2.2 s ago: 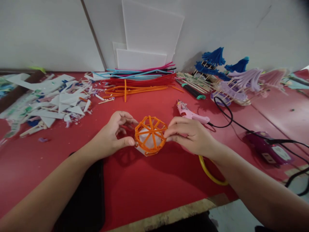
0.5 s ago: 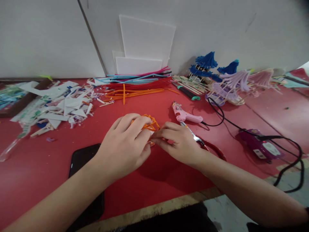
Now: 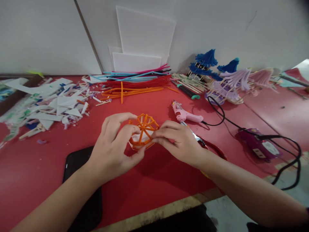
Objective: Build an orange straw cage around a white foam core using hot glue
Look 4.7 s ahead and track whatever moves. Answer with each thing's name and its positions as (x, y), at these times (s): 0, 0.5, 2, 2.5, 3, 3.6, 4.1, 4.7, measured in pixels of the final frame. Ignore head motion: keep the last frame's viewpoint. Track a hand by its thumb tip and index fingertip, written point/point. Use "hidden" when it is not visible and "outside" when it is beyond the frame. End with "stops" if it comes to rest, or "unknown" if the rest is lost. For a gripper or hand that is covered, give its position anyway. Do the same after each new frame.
pink hot glue gun: (185, 115) (185, 115) (185, 115) (185, 115) (185, 115) (182, 113) (200, 116) (186, 148)
right hand: (156, 137)/(150, 138) (156, 138)/(151, 138) (157, 135)/(151, 135) (155, 138)/(151, 135) (155, 142)/(151, 134) (194, 117)/(186, 106) (195, 120)/(194, 117) (185, 145)/(176, 139)

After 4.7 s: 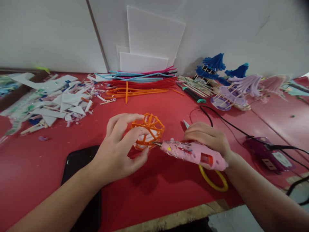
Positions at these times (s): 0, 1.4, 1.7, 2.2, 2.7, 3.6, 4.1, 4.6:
pink hot glue gun: (193, 153) (195, 156) (197, 155) (199, 153) (206, 143) (195, 118) stops
scissors with yellow and red handles: (209, 169) (209, 169) (209, 169) (209, 169) (209, 169) (206, 154) (212, 154) (222, 149)
left hand: (142, 145)/(149, 136) (142, 144)/(147, 136) (142, 143)/(146, 135) (141, 143)/(146, 135) (142, 142)/(146, 136) (142, 143)/(146, 134) (145, 143)/(148, 137) (154, 154)/(130, 112)
right hand: (192, 150)/(183, 144) (194, 144)/(189, 146) (197, 142)/(193, 145) (197, 141)/(194, 143) (199, 140)/(198, 134) (210, 163)/(209, 150) (194, 147)/(187, 140) (170, 141)/(169, 145)

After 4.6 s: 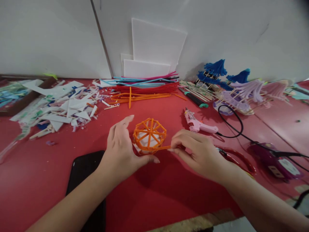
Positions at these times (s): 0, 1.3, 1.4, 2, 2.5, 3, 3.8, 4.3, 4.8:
pink hot glue gun: (198, 124) (198, 124) (198, 124) (198, 124) (198, 124) (198, 124) (198, 124) (195, 123) (226, 140)
left hand: (158, 160)/(134, 118) (150, 154)/(139, 121) (151, 156)/(142, 121) (152, 152)/(154, 148) stops
right hand: (174, 147)/(173, 151) (168, 150)/(165, 141) (169, 149)/(164, 142) (167, 153)/(163, 148) (167, 153)/(162, 148) (166, 150)/(159, 146) (164, 161)/(160, 146) (210, 133)/(200, 122) (211, 140)/(208, 134)

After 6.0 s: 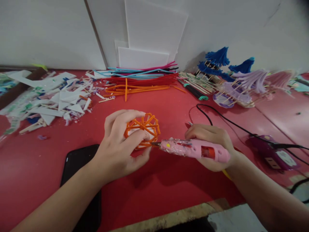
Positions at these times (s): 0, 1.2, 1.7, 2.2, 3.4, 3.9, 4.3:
pink hot glue gun: (193, 149) (198, 145) (199, 141) (192, 116) (195, 114) stops
right hand: (192, 149)/(192, 149) (196, 145)/(200, 146) (196, 141)/(199, 143) (198, 120)/(192, 114) (164, 148)/(156, 149) (160, 139)/(153, 130) (158, 139)/(150, 134)

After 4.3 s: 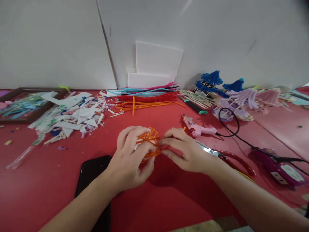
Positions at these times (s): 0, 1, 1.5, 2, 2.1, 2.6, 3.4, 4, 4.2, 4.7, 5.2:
orange cage with white foam core: (147, 144) (150, 146) (150, 147) (151, 145) (151, 145) (152, 146) (157, 145) (156, 144) (156, 145) (152, 149) (151, 149)
left hand: (149, 155)/(152, 151) (151, 157)/(152, 152) (151, 156)/(156, 150) (150, 158)/(152, 151) (150, 157)/(152, 151) (150, 157)/(152, 151) (150, 155)/(151, 154) (150, 154)/(150, 153) (151, 155)/(151, 152) (150, 160)/(154, 157) (150, 160)/(155, 155)
right hand: (164, 150)/(158, 145) (163, 154)/(159, 153) (167, 156)/(158, 156) (163, 165)/(160, 155) (163, 164)/(161, 154) (167, 159)/(163, 154) (170, 155)/(167, 155) (171, 153)/(167, 154) (170, 153)/(167, 156) (164, 161)/(160, 162) (165, 162)/(159, 162)

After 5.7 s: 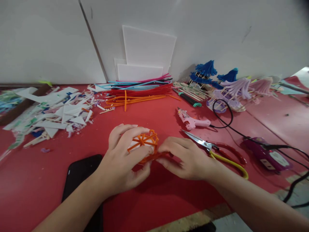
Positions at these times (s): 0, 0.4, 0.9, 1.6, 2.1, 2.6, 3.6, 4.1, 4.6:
pink hot glue gun: (191, 121) (191, 121) (189, 120) (211, 153) (195, 157) (192, 156) (194, 149) stops
left hand: (145, 157)/(151, 152) (145, 156)/(151, 153) (148, 155)/(150, 152) (146, 155)/(149, 151) (148, 155)/(149, 152) (147, 154)/(149, 152) (146, 154)/(149, 151) (145, 154)/(149, 141) (145, 153)/(144, 133)
right hand: (162, 157)/(158, 157) (164, 157)/(161, 159) (203, 127)/(190, 115) (199, 154)/(194, 147) (191, 158)/(186, 154) (193, 159)/(188, 153) (192, 149)/(197, 150) (190, 151)/(186, 147) (190, 148)/(187, 146)

